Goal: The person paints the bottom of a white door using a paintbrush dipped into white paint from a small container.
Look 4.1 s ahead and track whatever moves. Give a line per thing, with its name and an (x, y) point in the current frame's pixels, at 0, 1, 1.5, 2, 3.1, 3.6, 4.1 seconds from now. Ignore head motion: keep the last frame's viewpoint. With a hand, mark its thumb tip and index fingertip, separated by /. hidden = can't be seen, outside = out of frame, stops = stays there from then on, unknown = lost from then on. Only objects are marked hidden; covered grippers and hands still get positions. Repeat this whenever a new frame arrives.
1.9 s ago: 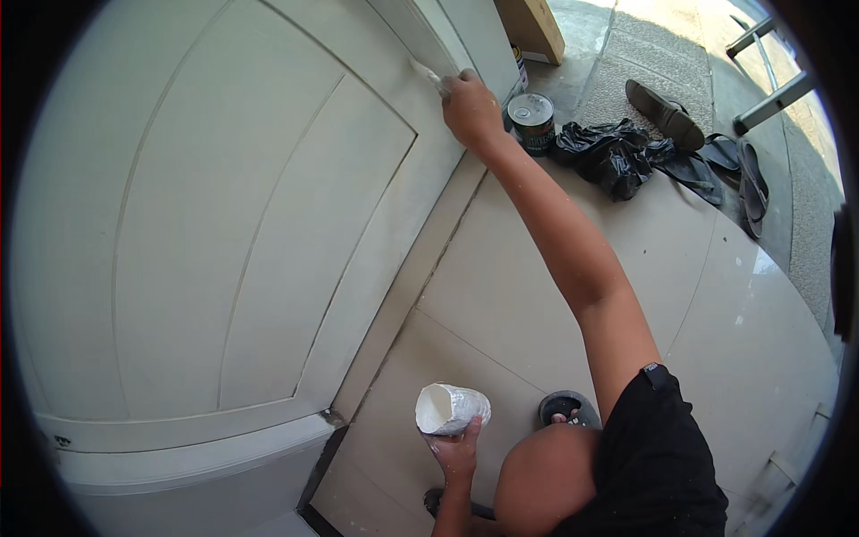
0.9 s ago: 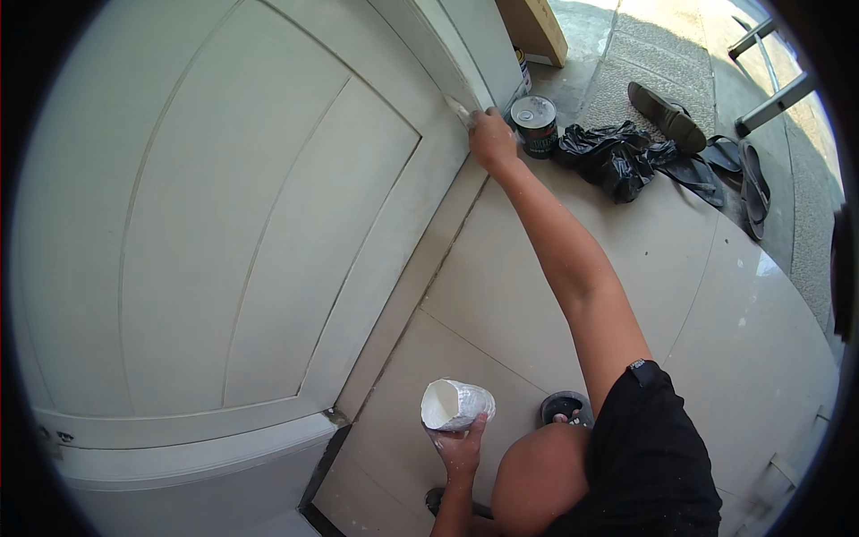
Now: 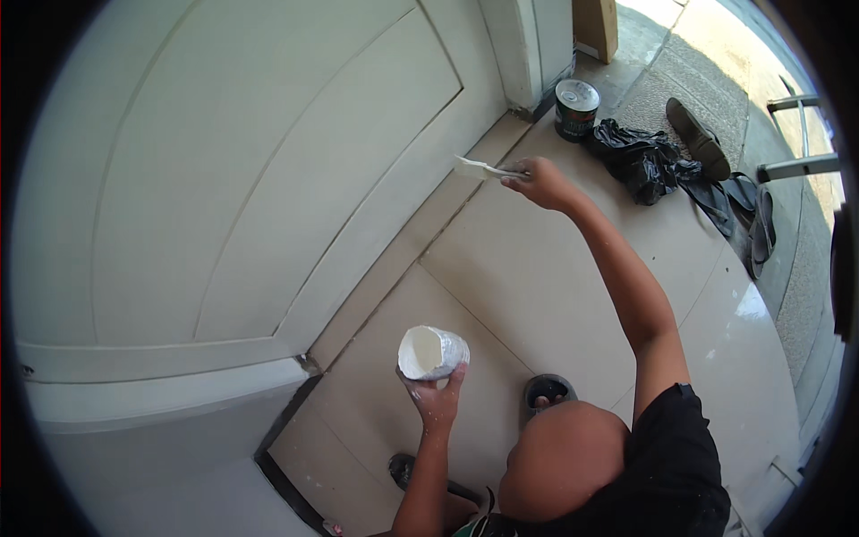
small white paint container: (432, 353) (439, 302) (432, 290) (458, 202) (470, 207) (449, 332) (437, 346)
paintbrush: (491, 170) (436, 303) (439, 290) (481, 188) (534, 110) (480, 154) (486, 139)
left hand: (466, 364)/(417, 348) (464, 311)/(408, 299) (461, 296)/(409, 290) (486, 210)/(442, 207) (500, 215)/(454, 213) (477, 342)/(433, 331) (465, 358)/(420, 345)
right hand: (502, 177)/(502, 168) (462, 309)/(454, 298) (474, 296)/(456, 282) (509, 193)/(498, 177) (544, 119)/(544, 109) (485, 168)/(490, 156) (498, 143)/(497, 138)

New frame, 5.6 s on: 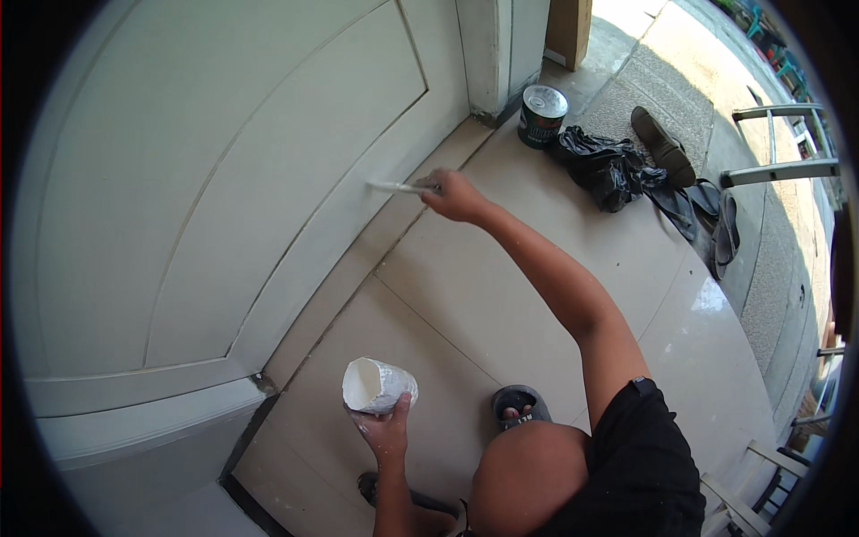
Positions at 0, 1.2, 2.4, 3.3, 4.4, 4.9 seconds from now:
small white paint container: (378, 387) (352, 409) (347, 418) (321, 419) (315, 418) (322, 411)
paintbrush: (401, 188) (415, 168) (365, 232) (335, 274) (366, 243) (338, 283)
left hand: (405, 397)/(355, 385) (380, 412)/(332, 412) (375, 417)/(328, 420) (344, 418)/(307, 423) (341, 416)/(298, 422) (346, 410)/(305, 415)
right hand: (424, 185)/(423, 176) (416, 180)/(421, 169) (386, 237)/(378, 225) (349, 283)/(347, 268) (382, 247)/(378, 238) (357, 281)/(352, 271)

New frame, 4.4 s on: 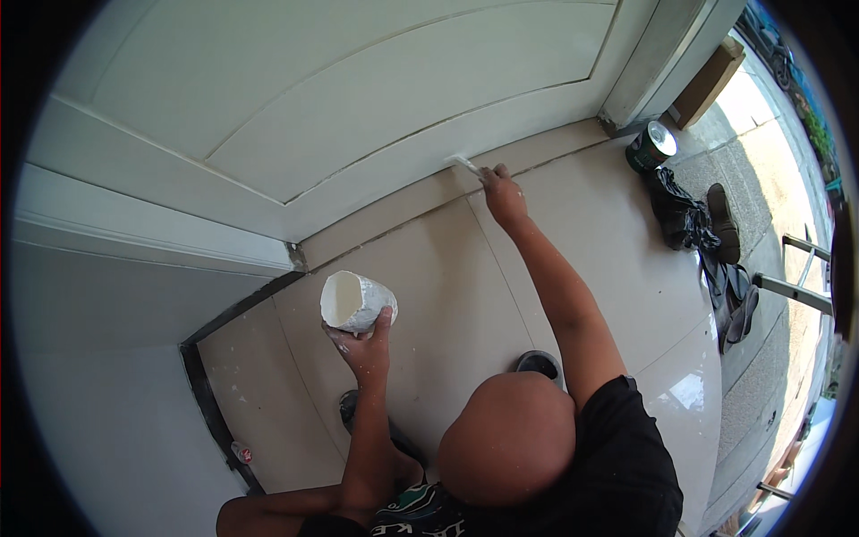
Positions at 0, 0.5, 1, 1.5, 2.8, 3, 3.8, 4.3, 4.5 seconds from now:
small white paint container: (357, 302) (366, 299) (402, 271) (473, 263) (452, 256) (447, 249) (438, 293) stops
paintbrush: (472, 169) (431, 191) (484, 179) (485, 252) (488, 237) (510, 227) (489, 173) (499, 168) (484, 173)
left hand: (389, 309)/(333, 301) (395, 306)/(342, 297) (433, 284)/(378, 269) (481, 284)/(439, 250) (474, 274)/(420, 251) (476, 265)/(422, 251) (466, 304)/(414, 295) unknown
right hand: (487, 179)/(485, 170) (450, 197)/(449, 187) (512, 184)/(509, 179) (494, 241)/(509, 244) (524, 235)/(524, 233) (542, 235)/(534, 228) (496, 191)/(501, 197) (505, 185)/(510, 186) (492, 190)/(499, 189)

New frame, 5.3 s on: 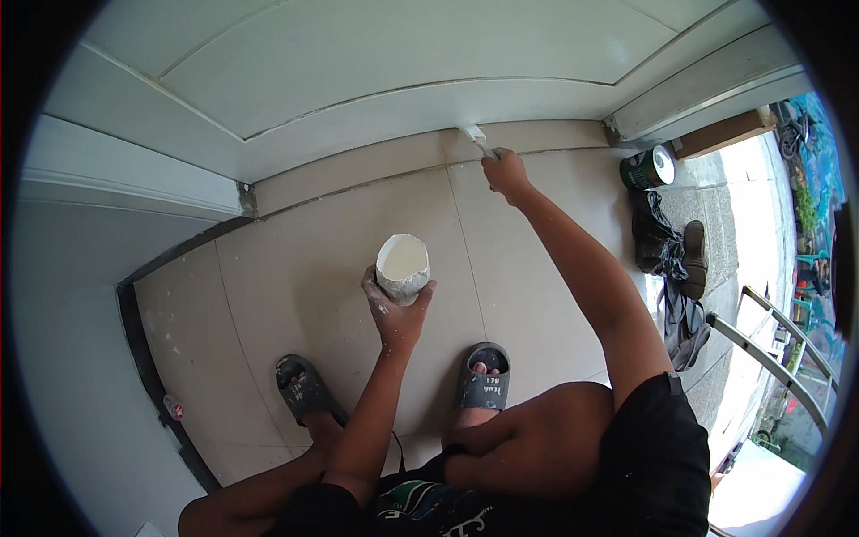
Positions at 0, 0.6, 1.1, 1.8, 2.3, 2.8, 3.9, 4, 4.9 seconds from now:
paintbrush: (482, 144) (466, 146) (496, 140) (463, 144) (508, 136) (455, 142) (518, 132) (492, 137) (537, 132)
right hand: (482, 160)/(484, 167) (467, 164)/(473, 166) (497, 155)/(500, 161) (464, 159)/(470, 163) (506, 145)/(506, 155) (456, 158)/(462, 162) (514, 142)/(517, 151) (492, 147)/(498, 153) (530, 136)/(531, 149)

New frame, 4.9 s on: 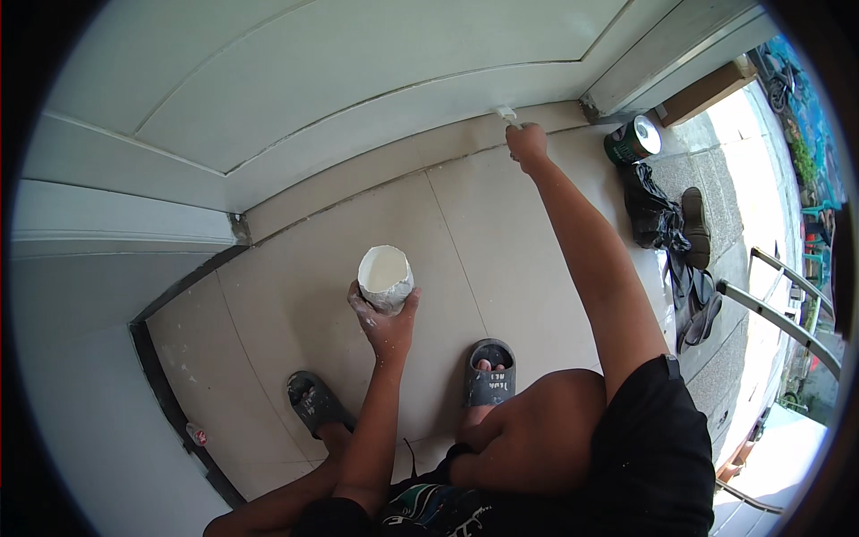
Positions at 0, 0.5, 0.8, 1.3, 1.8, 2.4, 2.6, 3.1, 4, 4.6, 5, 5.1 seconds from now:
small white paint container: (385, 278) (383, 281) (379, 287) (376, 286) (374, 285) (381, 300) (380, 302) (381, 301) (393, 298) (388, 291) (376, 261) (387, 262)
paintbrush: (513, 121) (461, 133) (437, 142) (395, 153) (451, 136) (379, 162) (357, 168) (406, 149) (402, 149) (319, 189) (387, 262) (394, 272)
right hand: (506, 127)/(510, 140) (457, 146)/(465, 151) (432, 157)/(442, 158) (396, 168)/(406, 170) (447, 147)/(452, 156) (377, 180)/(385, 180) (362, 182)/(371, 185) (403, 164)/(410, 170) (394, 170)/(398, 172) (326, 199)/(337, 201) (415, 261)/(412, 252) (420, 271)/(418, 264)

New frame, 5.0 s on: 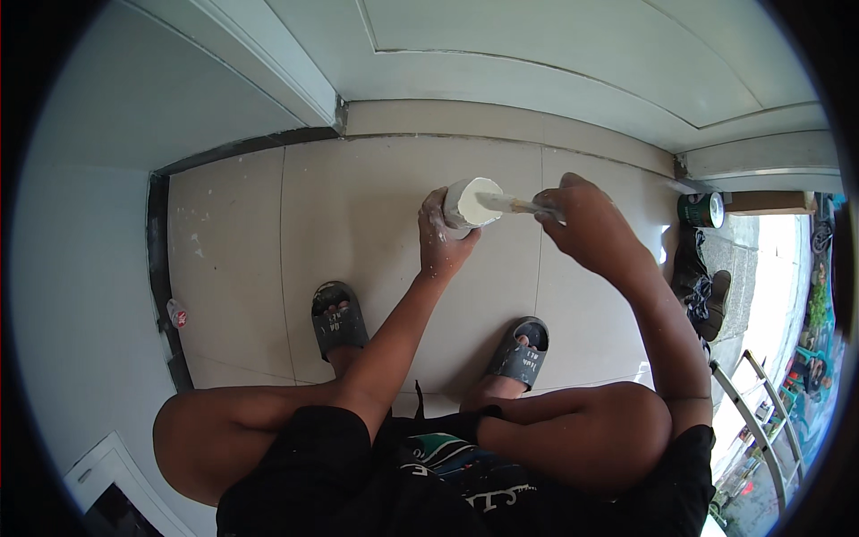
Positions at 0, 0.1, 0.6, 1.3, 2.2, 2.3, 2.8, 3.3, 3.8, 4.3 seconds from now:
small white paint container: (472, 204) (485, 209) (500, 215) (513, 208) (405, 192) (403, 203) (394, 213) (390, 216) (397, 216) (380, 226)
paintbrush: (517, 205) (514, 218) (535, 215) (558, 198) (457, 130) (456, 128) (450, 116) (425, 115) (419, 116) (440, 113)
left hand: (474, 225)/(441, 190) (483, 229)/(455, 191) (496, 238)/(476, 197) (511, 230)/(486, 196) (426, 205)/(384, 187) (424, 213)/(383, 196) (419, 223)/(377, 206) (418, 231)/(371, 219) (418, 229)/(372, 215) (407, 236)/(360, 227)
right hand: (546, 216)/(542, 207) (540, 227)/(538, 221) (559, 224)/(557, 220) (580, 214)/(580, 214) (470, 156)/(466, 161) (460, 151)/(453, 157) (448, 135)/(443, 142) (420, 129)/(413, 131) (422, 133)/(417, 137) (433, 127)/(423, 130)

